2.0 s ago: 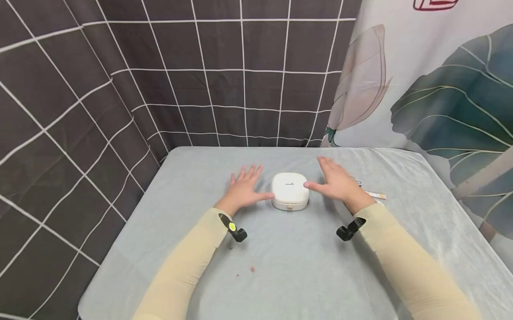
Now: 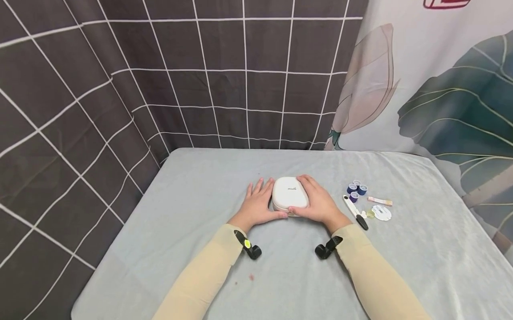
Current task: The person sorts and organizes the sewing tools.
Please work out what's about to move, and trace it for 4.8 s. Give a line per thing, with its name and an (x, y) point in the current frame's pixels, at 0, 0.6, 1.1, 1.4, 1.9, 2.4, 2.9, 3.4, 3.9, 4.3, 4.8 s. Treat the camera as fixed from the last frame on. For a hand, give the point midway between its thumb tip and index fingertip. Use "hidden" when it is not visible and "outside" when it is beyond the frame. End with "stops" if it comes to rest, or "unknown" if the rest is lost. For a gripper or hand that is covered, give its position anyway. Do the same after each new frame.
white sewing box with hinged lid: (290, 196) (290, 195) (290, 196) (291, 196) (292, 195) (292, 193) (293, 190) (293, 188) stops
right hand: (296, 193) (296, 192) (298, 190) (300, 183) (301, 164) (304, 151) (304, 143) (305, 140) (303, 145) (304, 145) (317, 140)

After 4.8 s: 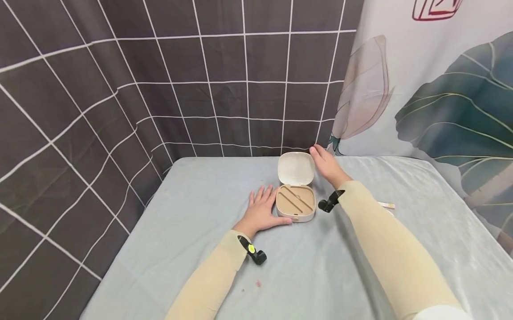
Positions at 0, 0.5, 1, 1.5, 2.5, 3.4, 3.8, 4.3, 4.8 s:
right hand: (318, 145) (319, 173) (315, 201) (311, 206) (311, 206) unknown

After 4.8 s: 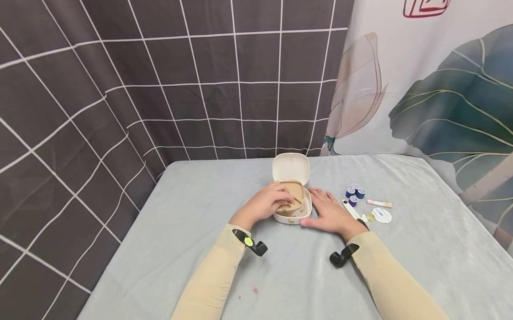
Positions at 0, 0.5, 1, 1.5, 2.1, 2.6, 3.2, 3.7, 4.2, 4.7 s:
tan divided tray: (288, 196) (274, 189) (257, 185) (252, 189) (251, 191) stops
left hand: (295, 205) (280, 198) (262, 190) (259, 196) (258, 200) (257, 199) (271, 193) (282, 201) (285, 204) unknown

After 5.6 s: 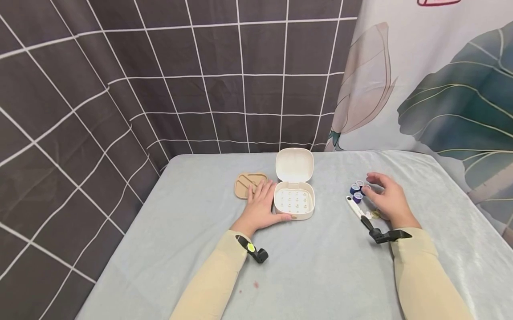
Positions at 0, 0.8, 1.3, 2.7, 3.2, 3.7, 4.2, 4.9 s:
blue thread spool: (366, 188) (366, 189) (366, 190) (340, 174) (312, 173) (291, 177) (285, 184) (283, 190)
right hand: (370, 181) (370, 188) (370, 188) (344, 172) (316, 172) (293, 177) (287, 184) (285, 190)

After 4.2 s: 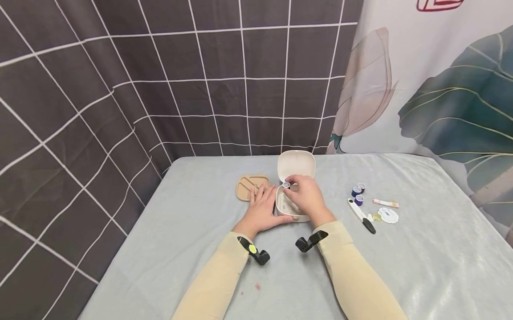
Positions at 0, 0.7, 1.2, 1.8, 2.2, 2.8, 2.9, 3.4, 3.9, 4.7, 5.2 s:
right hand: (289, 186) (287, 192) (287, 192) (288, 190) (290, 185) (338, 174) (345, 175) (361, 183) stops

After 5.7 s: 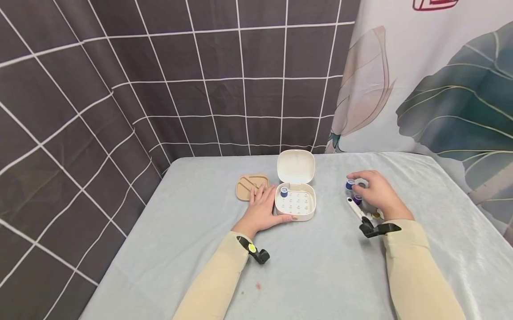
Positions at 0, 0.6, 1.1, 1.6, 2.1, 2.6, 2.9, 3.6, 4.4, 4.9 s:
blue thread spool: (350, 185) (328, 180) (311, 176) (303, 179) (295, 186) (292, 189) stops
right hand: (356, 182) (334, 177) (316, 173) (307, 177) (300, 185) (296, 189) (296, 191) (296, 191) (296, 191) (310, 175)

